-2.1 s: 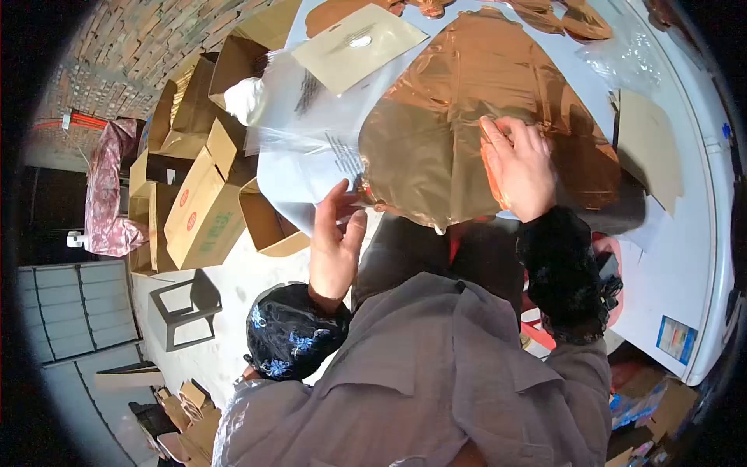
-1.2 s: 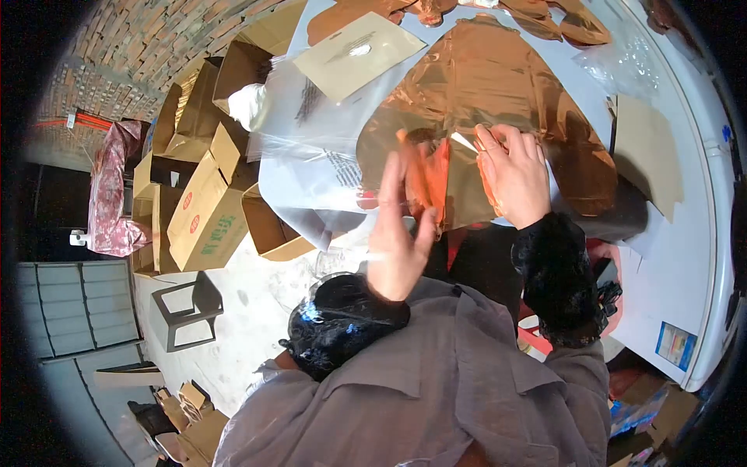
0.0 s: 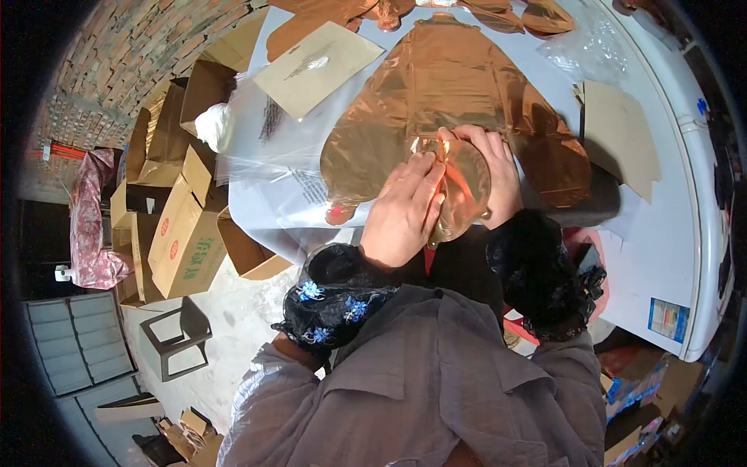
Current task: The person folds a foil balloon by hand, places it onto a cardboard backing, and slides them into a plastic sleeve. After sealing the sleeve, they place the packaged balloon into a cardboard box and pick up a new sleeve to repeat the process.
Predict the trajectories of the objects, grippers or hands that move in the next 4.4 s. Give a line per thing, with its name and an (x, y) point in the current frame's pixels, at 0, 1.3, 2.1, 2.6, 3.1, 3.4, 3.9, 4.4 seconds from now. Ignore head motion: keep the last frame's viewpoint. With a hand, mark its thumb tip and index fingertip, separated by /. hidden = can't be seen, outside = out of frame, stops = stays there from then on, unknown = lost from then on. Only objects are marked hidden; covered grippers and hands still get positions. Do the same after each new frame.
copper foil balloon: (455, 117) (449, 120) (451, 116) (449, 114) (453, 111) (454, 113) (477, 111) (475, 118)
clear plastic sleeve: (284, 169) (284, 169) (269, 159) (265, 141) (280, 132) stops
left hand: (439, 196)/(440, 166) (331, 162)/(310, 131) (295, 169)/(294, 150) (276, 132)/(277, 116) (333, 148)/(317, 142) (348, 140)/(333, 140) (456, 145)/(440, 143) (448, 124)/(443, 108)

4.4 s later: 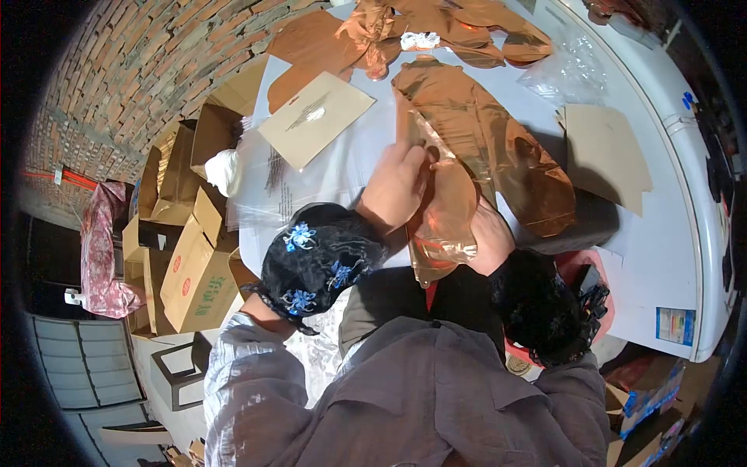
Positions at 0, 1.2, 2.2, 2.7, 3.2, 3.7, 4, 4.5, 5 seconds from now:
left hand: (432, 171)/(427, 155) (432, 127)/(432, 101) (437, 196)/(434, 158) (436, 197)/(435, 158) (433, 197)/(430, 157) (433, 196)/(431, 158) (439, 201)/(433, 159) (436, 189)/(435, 160) (420, 148)/(409, 113)
right hand: (441, 240)/(445, 204) (443, 245)/(447, 209) (445, 238)/(447, 203) (445, 237)/(444, 201) (443, 239)/(445, 202) (443, 230)/(445, 193) (476, 199)/(471, 179) (448, 245)/(451, 206) (445, 243)/(447, 207)

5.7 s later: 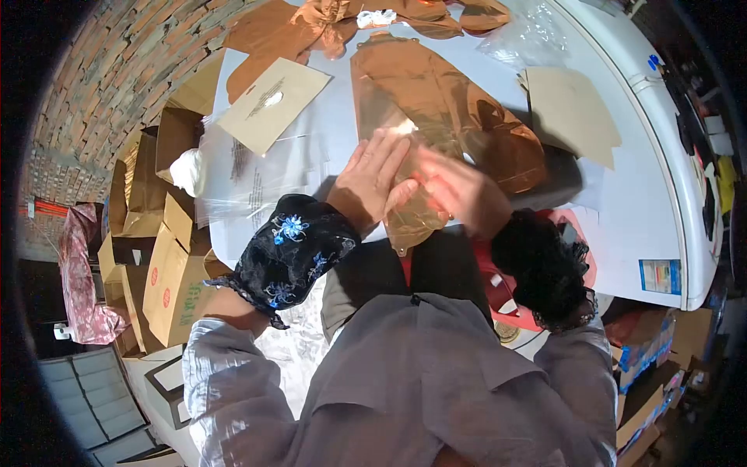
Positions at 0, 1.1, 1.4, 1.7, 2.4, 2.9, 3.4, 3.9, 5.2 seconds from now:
copper foil balloon: (418, 131) (420, 129) (419, 127) (417, 126) (416, 126) (424, 127) (422, 132) (402, 126) (406, 135)
left hand: (413, 185)/(401, 141) (428, 179)/(411, 135) (428, 178)/(413, 135) (428, 179)/(417, 134) (389, 110)/(369, 81) (419, 170)/(413, 131) (420, 172)/(413, 132) (411, 177)/(415, 150) (381, 120)/(371, 93)
right hand: (433, 187)/(428, 159) (474, 170)/(456, 151) (464, 167)/(459, 147) (435, 194)/(436, 171) (437, 194)/(434, 174) (439, 194)/(436, 171) (521, 171)/(533, 166) (414, 185)/(414, 174) (435, 188)/(433, 179)

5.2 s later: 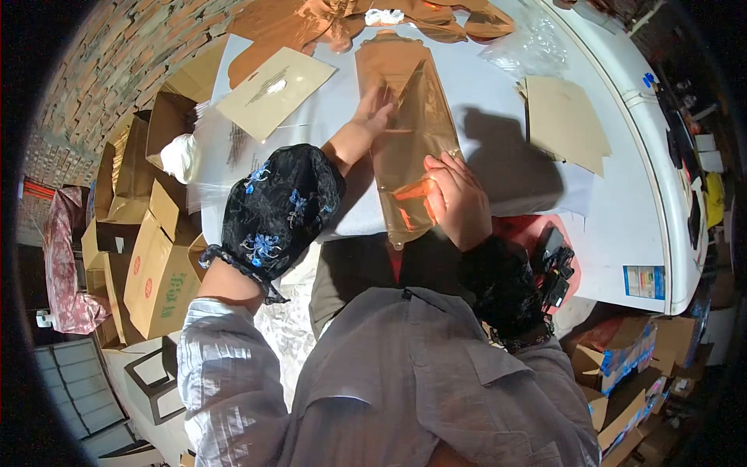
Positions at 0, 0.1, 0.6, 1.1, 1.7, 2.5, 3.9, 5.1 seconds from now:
copper foil balloon: (409, 131) (407, 131) (409, 131) (407, 130) (408, 126) (409, 125) (410, 111) (402, 116)
left hand: (385, 114)/(376, 87) (384, 114)/(375, 88) (388, 127)/(397, 115) (391, 138)/(401, 126) (383, 125)/(396, 103) (396, 110)/(394, 85) (395, 122)/(391, 94) (395, 139)/(392, 107)
right hand: (434, 184)/(432, 174) (432, 184)/(431, 175) (435, 187)/(433, 178) (429, 178)/(432, 163) (413, 186)/(412, 164) (415, 186)/(409, 163) (414, 185)/(412, 161) (381, 128)/(361, 93)

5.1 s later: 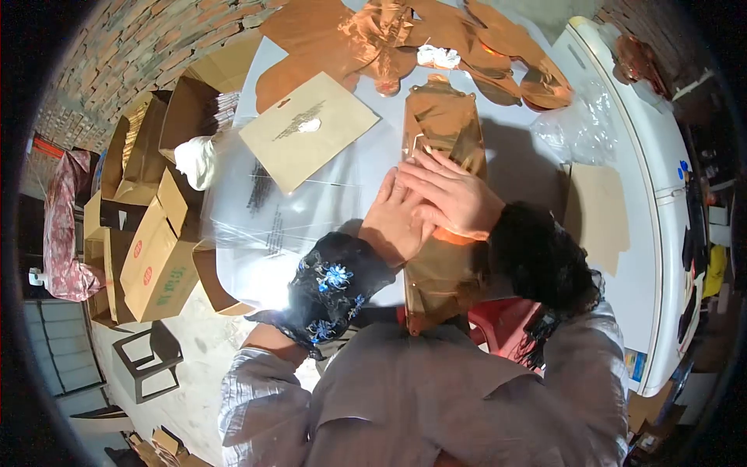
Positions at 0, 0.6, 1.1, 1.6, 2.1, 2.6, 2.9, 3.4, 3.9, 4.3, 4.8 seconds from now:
copper foil balloon: (445, 201) (445, 204) (447, 205) (448, 203) (446, 201) (448, 200) (448, 200) (449, 208) (447, 219) (441, 248) (449, 230)
tan cardboard backing card: (595, 216) (595, 216) (595, 216) (595, 216) (595, 216) (595, 216) (595, 216) (595, 216) (607, 216) (479, 180) (463, 145)
left hand: (432, 220)/(434, 182) (433, 206)/(436, 168) (429, 204)/(435, 171) (428, 211)/(431, 181) (429, 211)/(434, 180) (427, 212)/(435, 182) (427, 212)/(435, 181) (426, 208)/(436, 181) (429, 208)/(436, 183) (422, 203)/(426, 172) (427, 202)/(418, 170)
right hand: (421, 212)/(408, 170) (458, 212)/(458, 175) unknown

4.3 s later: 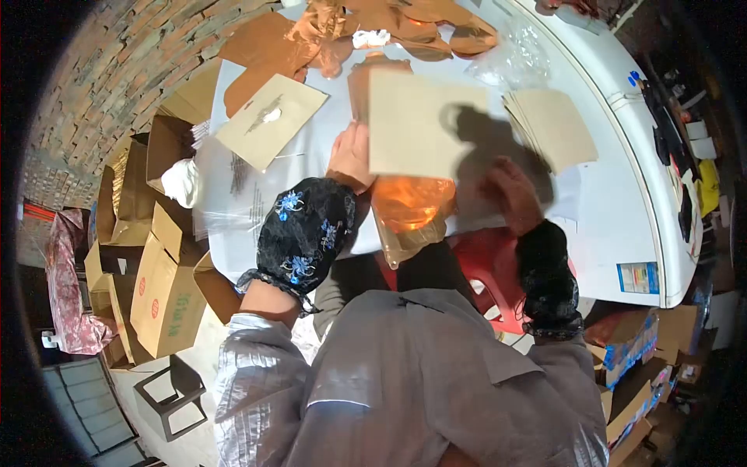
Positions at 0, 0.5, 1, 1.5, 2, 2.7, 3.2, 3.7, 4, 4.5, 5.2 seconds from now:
copper foil balloon: (409, 193) (408, 170) (404, 181) (403, 187) (409, 188) (411, 186) (414, 181) (399, 121) (397, 121) stops
tan cardboard backing card: (427, 125) (406, 101) (393, 115) (392, 128) stops
left hand: (380, 156)/(377, 128) (382, 150)/(367, 125) (356, 188)/(363, 159) (374, 240)/(391, 184) (380, 245)/(401, 189) (382, 198)/(400, 166) (384, 181)/(401, 163) (375, 145)/(374, 152) (376, 141)/(378, 148) (373, 142)/(363, 151) (370, 139)/(356, 136)
right hand: (494, 170)/(486, 162) (457, 132)/(452, 132) (448, 137)/(448, 137) (446, 137)/(450, 144) (427, 143)/(415, 128) (427, 143)/(416, 132) (429, 143)/(419, 131) (435, 131)/(433, 118) (438, 139)/(433, 121) (437, 129)/(428, 112) (440, 119)/(433, 98)

